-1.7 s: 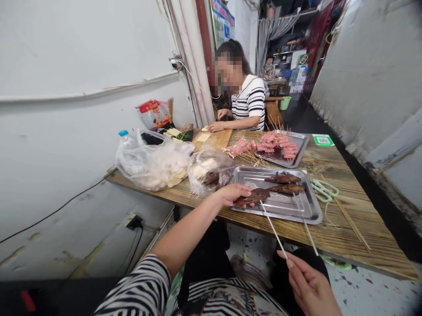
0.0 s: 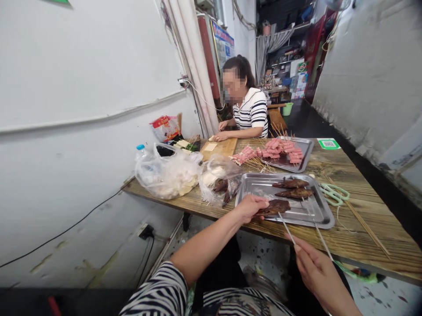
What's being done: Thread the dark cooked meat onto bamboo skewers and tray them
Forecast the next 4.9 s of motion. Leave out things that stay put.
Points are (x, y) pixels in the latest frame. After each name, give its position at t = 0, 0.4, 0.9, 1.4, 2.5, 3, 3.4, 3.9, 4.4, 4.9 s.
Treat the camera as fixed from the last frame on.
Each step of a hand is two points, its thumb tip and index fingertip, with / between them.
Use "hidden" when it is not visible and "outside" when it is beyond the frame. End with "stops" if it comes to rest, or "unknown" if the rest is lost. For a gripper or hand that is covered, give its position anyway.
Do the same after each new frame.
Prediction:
dark cooked duck head: (274, 208) (280, 213) (273, 210) (270, 207) (275, 223) (267, 229) (261, 232) (270, 227) (277, 236) (279, 239)
dark cooked duck head: hidden hidden hidden hidden hidden (223, 183) (229, 200) (256, 201) (257, 198) (255, 195)
long flat skewer: (294, 243) (294, 240) (288, 231) (286, 229) (281, 229) (275, 234) (270, 238) (279, 233) (288, 242) (289, 244)
left hand: (271, 204)/(272, 204) (278, 209)/(278, 208) (276, 203)/(277, 208) (270, 203)/(272, 201) (225, 181)/(223, 182) (219, 183)/(219, 180) (227, 200)/(228, 196) (253, 199)/(255, 198) (253, 197)/(257, 196) (254, 193)/(255, 192)
right hand: (294, 243)/(284, 234) (290, 236)/(283, 229) (288, 233)/(279, 230) (299, 257)/(287, 253) (286, 243)/(279, 240) (280, 246)/(271, 246) (275, 252)/(266, 254) (284, 244)/(273, 242) (294, 255)/(282, 253) (298, 259)/(285, 257)

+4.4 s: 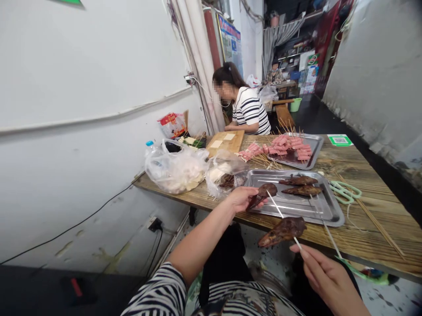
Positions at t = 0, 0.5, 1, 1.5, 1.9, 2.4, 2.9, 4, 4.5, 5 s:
dark cooked duck head: (284, 232) (285, 235) (286, 234) (287, 233) (288, 235) (286, 235) (287, 236) (290, 241) stops
long flat skewer: (295, 238) (296, 240) (296, 240) (296, 239) (297, 241) (297, 240) (297, 242) (300, 247) stops
right hand: (300, 251)/(288, 249) (304, 255)/(291, 253) (304, 255)/(289, 252) (305, 252)/(290, 250) (306, 254)/(290, 251) (305, 252)/(289, 250) (306, 256)/(290, 253) (310, 261)/(293, 259) stops

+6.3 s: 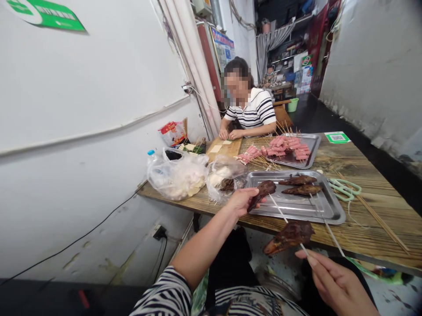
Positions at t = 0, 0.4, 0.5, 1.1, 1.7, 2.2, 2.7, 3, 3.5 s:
dark cooked duck head: (290, 237) (291, 240) (291, 240) (289, 238) (287, 233) (283, 223) (280, 219) (273, 214) (294, 194)
dark cooked duck head: (263, 192) (262, 192) (262, 192) (264, 194) (269, 199) (276, 206) (274, 203) (269, 200) (294, 182)
long flat skewer: (300, 243) (301, 247) (300, 246) (299, 243) (297, 238) (294, 228) (291, 224) (284, 220) (304, 203)
left hand: (258, 191)/(261, 191) (258, 191)/(261, 190) (258, 191)/(262, 190) (263, 192)/(265, 193) (268, 198)/(269, 198) (277, 205)/(277, 205) (276, 198)/(274, 201) (271, 195)/(267, 197) (294, 177)/(294, 177)
right hand: (309, 257)/(294, 255) (309, 264)/(297, 263) (310, 262)/(296, 261) (308, 257)/(293, 255) (302, 248)/(290, 248) (297, 237)/(287, 238) (295, 231)/(284, 234) (286, 242)/(282, 236) (313, 224)/(311, 229)

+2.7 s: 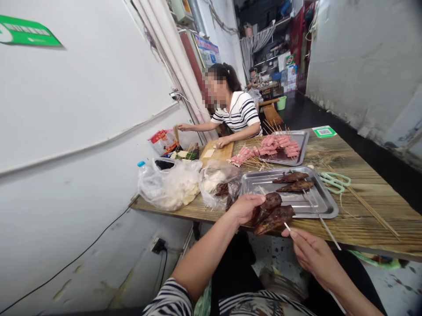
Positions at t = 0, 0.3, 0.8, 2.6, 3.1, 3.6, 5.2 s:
dark cooked duck head: (276, 219) (269, 214) (288, 192) (294, 187) stops
dark cooked duck head: (268, 204) (264, 201) (287, 180) (292, 178) stops
long flat skewer: (285, 224) (278, 220) (297, 201) (302, 196) stops
left hand: (269, 198)/(268, 201) (265, 195)/(262, 198) (287, 175)/(286, 175) (189, 212)/(190, 206) (170, 235)/(172, 229) (177, 232)/(179, 227) (225, 189)/(230, 188)
right hand: (290, 230)/(281, 234) (283, 242)/(280, 235) (308, 221)/(307, 226) unknown

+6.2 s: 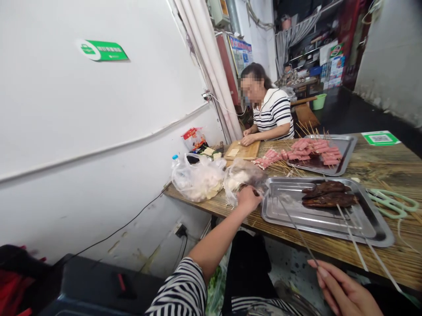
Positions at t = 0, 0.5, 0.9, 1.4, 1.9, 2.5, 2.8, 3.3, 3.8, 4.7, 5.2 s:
dark cooked duck head: (253, 190) (253, 188) (240, 190) (264, 178) (290, 199) (289, 203) (289, 203) (293, 204) (292, 203) (289, 202) (287, 205)
long flat skewer: hidden (301, 247) (305, 240) (326, 242) (330, 253) (328, 253) (329, 253) stops
left hand: (261, 197)/(257, 194) (260, 197)/(256, 188) (243, 197)/(237, 191) (269, 179)/(264, 169) (294, 191)/(298, 194) (296, 196)/(300, 195) (298, 197)/(299, 196) (301, 199)/(303, 198) (300, 199)/(304, 197) (294, 196)/(298, 196) (296, 200)/(301, 198)

